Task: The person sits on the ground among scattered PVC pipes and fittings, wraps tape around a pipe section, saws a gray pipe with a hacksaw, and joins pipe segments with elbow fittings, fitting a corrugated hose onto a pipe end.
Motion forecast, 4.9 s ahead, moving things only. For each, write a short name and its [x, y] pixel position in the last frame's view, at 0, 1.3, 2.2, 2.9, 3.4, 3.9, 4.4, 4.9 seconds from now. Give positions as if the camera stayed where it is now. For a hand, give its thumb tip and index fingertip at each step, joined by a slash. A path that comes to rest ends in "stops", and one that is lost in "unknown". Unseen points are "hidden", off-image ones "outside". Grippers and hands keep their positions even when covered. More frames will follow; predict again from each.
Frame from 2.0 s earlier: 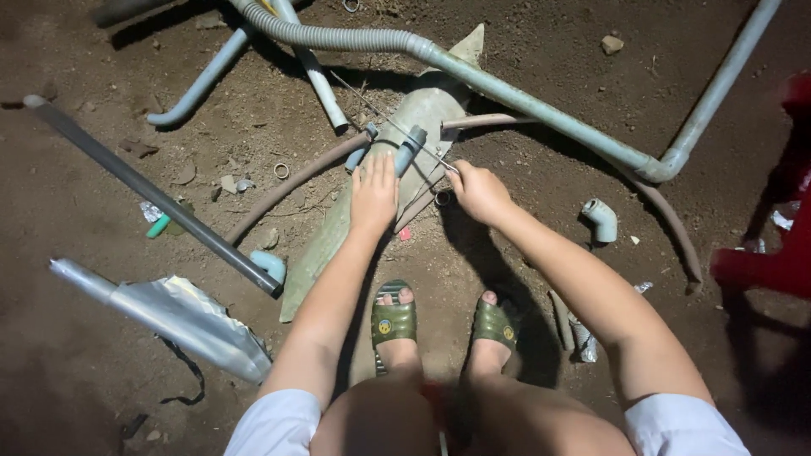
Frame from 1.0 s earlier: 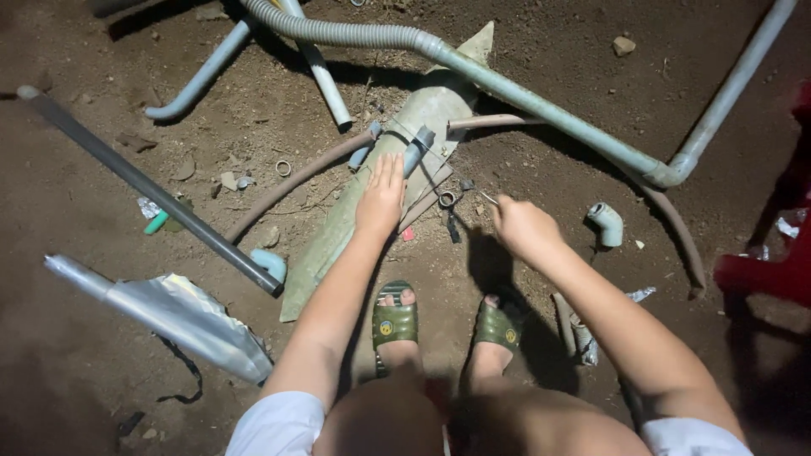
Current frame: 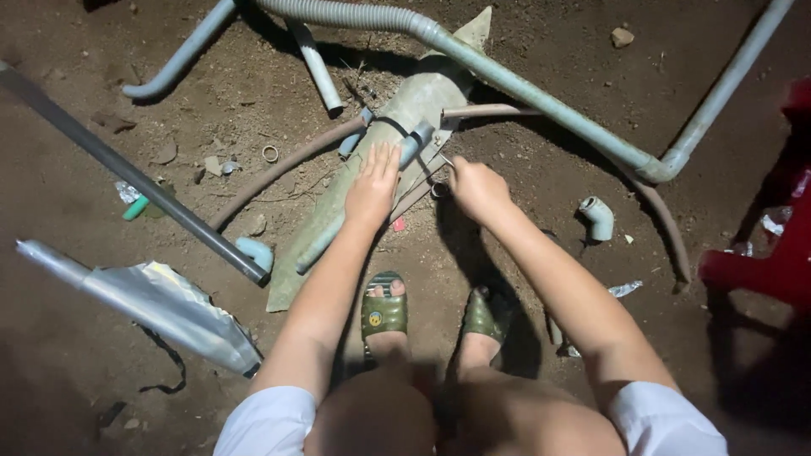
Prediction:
hacksaw blade: [397, 123] [402, 134] [412, 139] [422, 148] [425, 139] [450, 169] [424, 141] [402, 123]
right hand: [452, 176]/[456, 177] [463, 188]/[469, 187] [473, 192]/[478, 194] [480, 199]/[482, 198] [485, 188]/[488, 191] [505, 223]/[508, 225] [478, 197]/[481, 196] [457, 172]/[461, 172]

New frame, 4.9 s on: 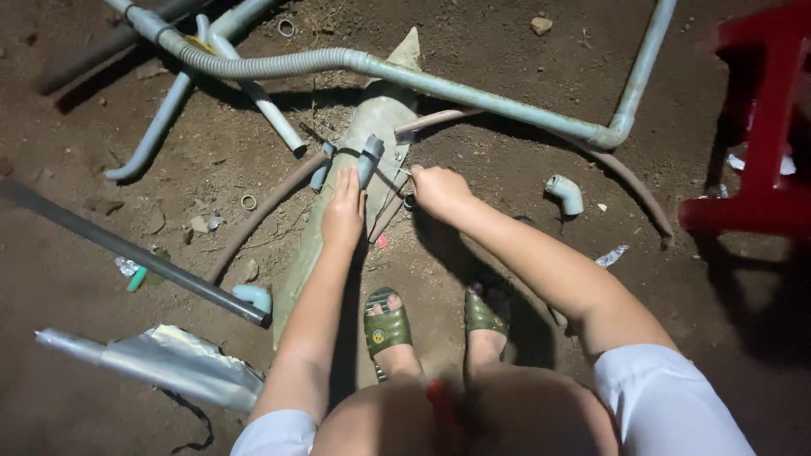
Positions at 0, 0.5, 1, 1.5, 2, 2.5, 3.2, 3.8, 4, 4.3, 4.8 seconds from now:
hacksaw blade: [356, 151] [389, 170] [417, 180] [380, 169] [354, 151] [393, 171] [378, 164] [393, 171] [342, 153] [400, 177] [344, 155]
short straight gray PVC pipe: [362, 172] [364, 174] [364, 174] [363, 176] [359, 171] [358, 172] [350, 173] stops
left hand: [363, 193]/[354, 168] [365, 194]/[354, 169] [364, 193]/[354, 167] [363, 193]/[355, 167] [362, 192]/[352, 166] [360, 192]/[350, 167] [352, 195]/[343, 168] [351, 194]/[341, 167] stops
right hand: [417, 184]/[423, 184] [451, 208]/[457, 211] [476, 222]/[479, 221] [445, 208]/[450, 209] [421, 186]/[428, 191] [455, 203]/[462, 207] [440, 199]/[447, 201] [451, 209]/[460, 213] [406, 183]/[414, 185] [459, 220]/[464, 219] [411, 190]/[419, 191]

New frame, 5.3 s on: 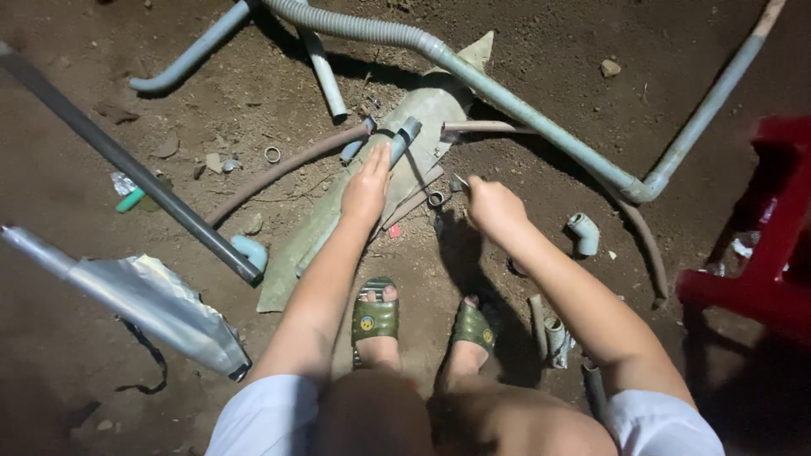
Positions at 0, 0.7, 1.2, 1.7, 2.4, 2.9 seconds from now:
hacksaw blade: [413, 146] [411, 138] [453, 170] [436, 132] [571, 137] [606, 119]
short straight gray PVC pipe: [394, 152] [395, 151] [399, 152] [396, 156] [380, 167] [359, 158]
left hand: [389, 173]/[387, 143] [388, 172]/[387, 143] [391, 175]/[392, 146] [392, 174]/[390, 145] [387, 180]/[370, 163] [363, 172]/[348, 158]
right hand: [471, 195]/[470, 192] [470, 186]/[470, 185] [504, 227]/[508, 223] [494, 199]/[490, 192] [576, 210]/[577, 205] [600, 199]/[608, 194]

